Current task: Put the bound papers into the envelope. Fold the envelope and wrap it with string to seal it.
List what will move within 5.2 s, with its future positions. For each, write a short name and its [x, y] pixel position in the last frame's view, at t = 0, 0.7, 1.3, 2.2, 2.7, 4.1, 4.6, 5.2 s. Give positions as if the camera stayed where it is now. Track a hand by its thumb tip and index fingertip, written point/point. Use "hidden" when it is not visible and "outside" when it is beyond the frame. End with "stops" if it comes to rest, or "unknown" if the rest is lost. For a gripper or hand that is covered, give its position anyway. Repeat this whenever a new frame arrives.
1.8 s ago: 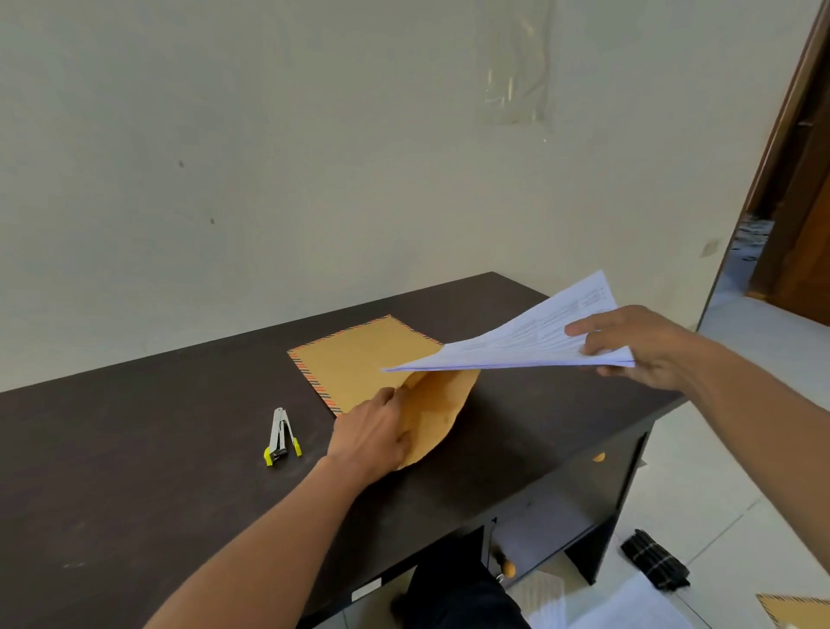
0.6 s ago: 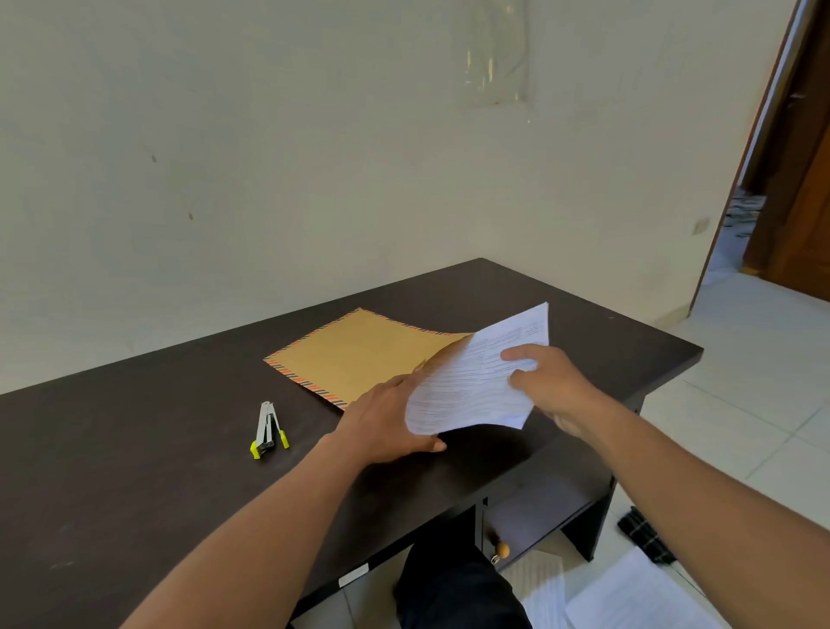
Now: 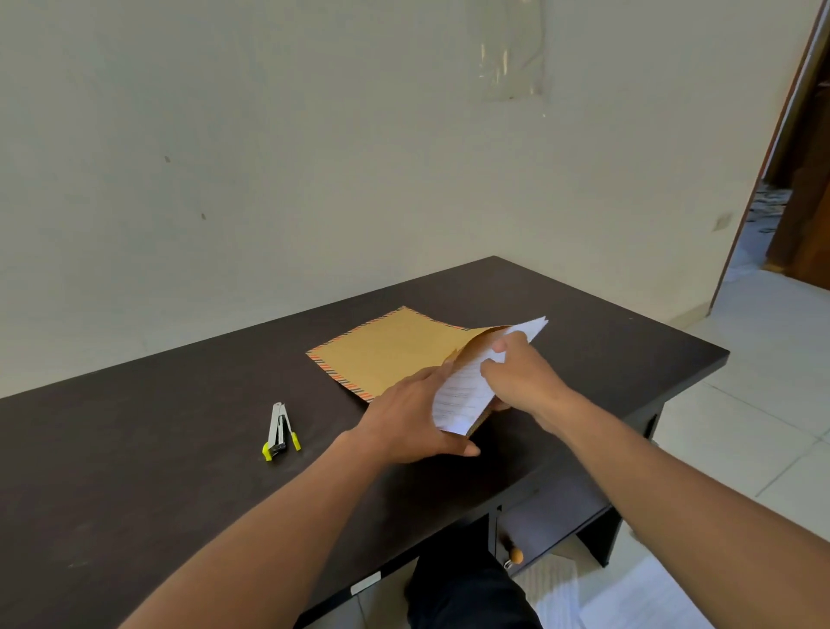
white bound papers: [476, 380] [445, 393] hidden hidden hidden hidden hidden hidden
brown airmail envelope with striped border: [405, 359] [392, 364] [391, 372] [442, 377] [519, 409] [453, 506] [457, 510] [462, 499]
left hand: [479, 450]/[461, 362] [454, 455]/[430, 366] [445, 463]/[431, 391] [385, 422]/[378, 419] [406, 437]/[386, 417] [375, 425]/[372, 405] [381, 425]/[379, 407] [365, 421]/[376, 404]
right hand: [489, 362]/[494, 347] [469, 398]/[469, 397] [482, 371]/[469, 372] [439, 431]/[457, 418] [419, 421]/[446, 393] [398, 383]/[407, 393] [426, 360]/[416, 349] [446, 412]/[446, 417]

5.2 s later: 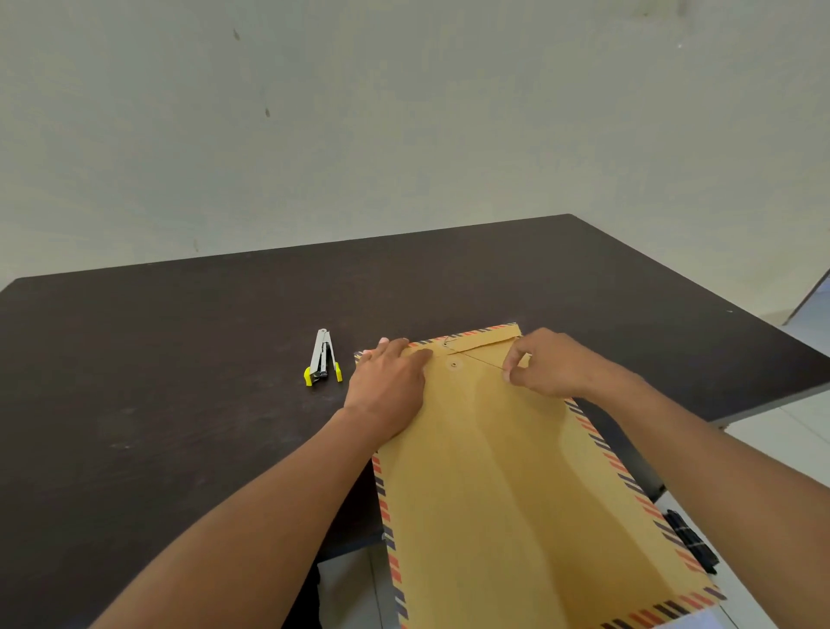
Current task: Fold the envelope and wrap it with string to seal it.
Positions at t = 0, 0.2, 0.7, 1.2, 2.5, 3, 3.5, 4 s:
left hand: [415, 365]/[427, 350] [413, 368]/[431, 350] [417, 373]/[445, 346] [420, 372]/[446, 351] [420, 375]/[445, 354] [415, 374]/[420, 373] [420, 370]/[430, 344] [417, 371]/[421, 348]
right hand: [505, 374]/[504, 380] [491, 372]/[491, 383] [466, 385]/[456, 372] [471, 391]/[453, 387] [475, 319]/[478, 328] [433, 331]/[440, 338] [459, 330]/[464, 335] [428, 332]/[435, 338]

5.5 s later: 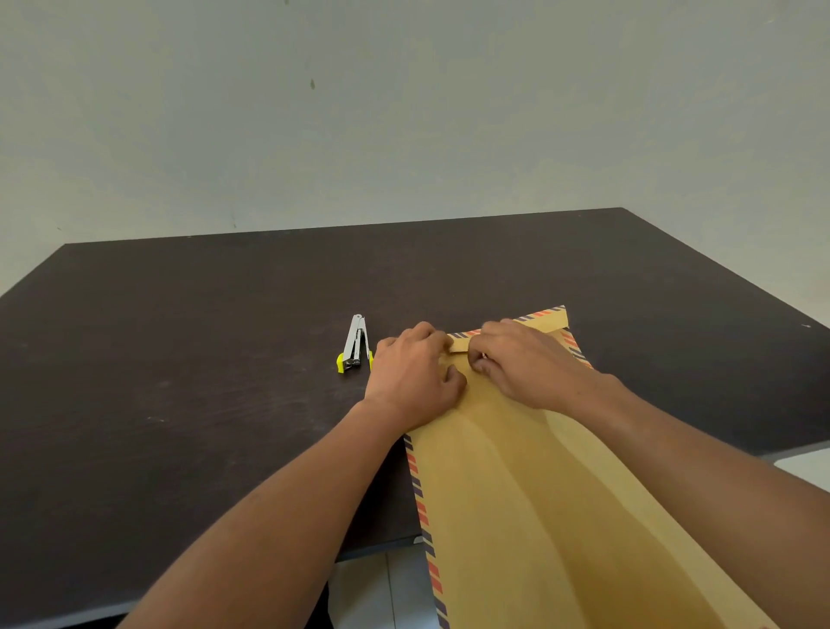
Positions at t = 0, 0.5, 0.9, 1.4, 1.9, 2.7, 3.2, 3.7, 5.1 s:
brown airmail envelope with striped border: [551, 467] [546, 456] [547, 457] [552, 458] [546, 454] [544, 457] [585, 456] [567, 385] [526, 306]
left hand: [455, 368]/[450, 348] [455, 369]/[447, 356] [454, 365]/[446, 356] [451, 366]/[442, 361] [452, 364]/[442, 361] [449, 352]/[443, 347] [459, 377]/[446, 362] [442, 395]/[457, 387] [380, 269]/[398, 265]
right hand: [478, 358]/[478, 368] [464, 335]/[471, 335] [483, 332]/[492, 335] [480, 336]/[476, 348] [478, 330]/[482, 334] [547, 374]/[545, 343] [543, 389]/[556, 376] [529, 369]/[498, 351] [652, 299]/[647, 290]

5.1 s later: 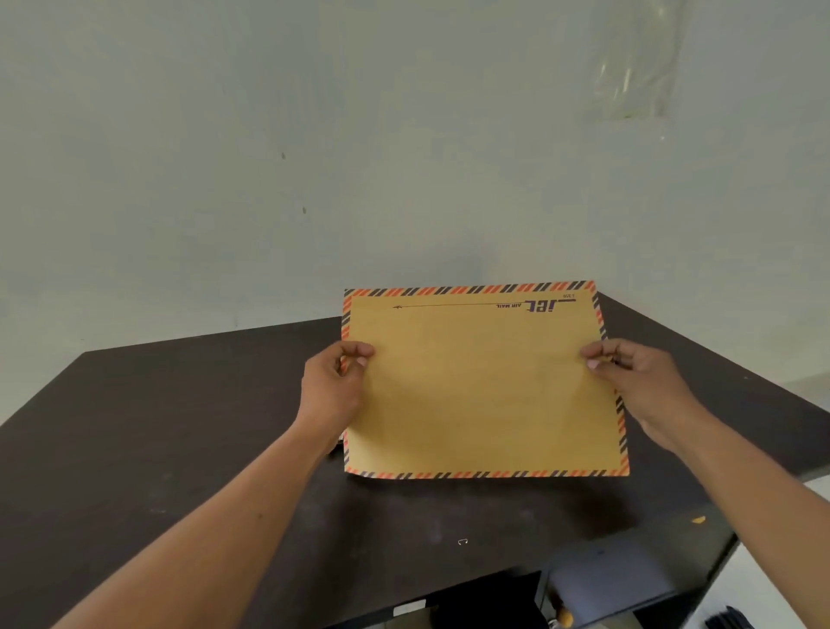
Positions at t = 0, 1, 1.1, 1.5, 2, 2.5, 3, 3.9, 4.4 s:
brown airmail envelope with striped border: [480, 381] [457, 358] [431, 343] [443, 374] [465, 383] [452, 332] [412, 335] stops
silver and yellow stapler: [341, 429] [341, 429] [341, 429] [341, 429] [341, 429] [341, 429] [341, 429] [337, 423] [307, 352]
left hand: [358, 358]/[372, 354] [395, 318]/[405, 306] [389, 319]/[391, 305] [407, 372]/[393, 343] [354, 378]/[360, 383] [361, 365]/[360, 336] [350, 357]/[344, 343] [284, 444]/[267, 410] [250, 389]/[237, 361]
right hand: [588, 366]/[582, 359] [534, 300]/[526, 302] [501, 342]/[500, 351] [497, 371]/[499, 386] [565, 386]/[545, 364] [541, 333]/[523, 299] [470, 315]/[460, 303] [308, 433]/[338, 400] [293, 358]/[301, 345]

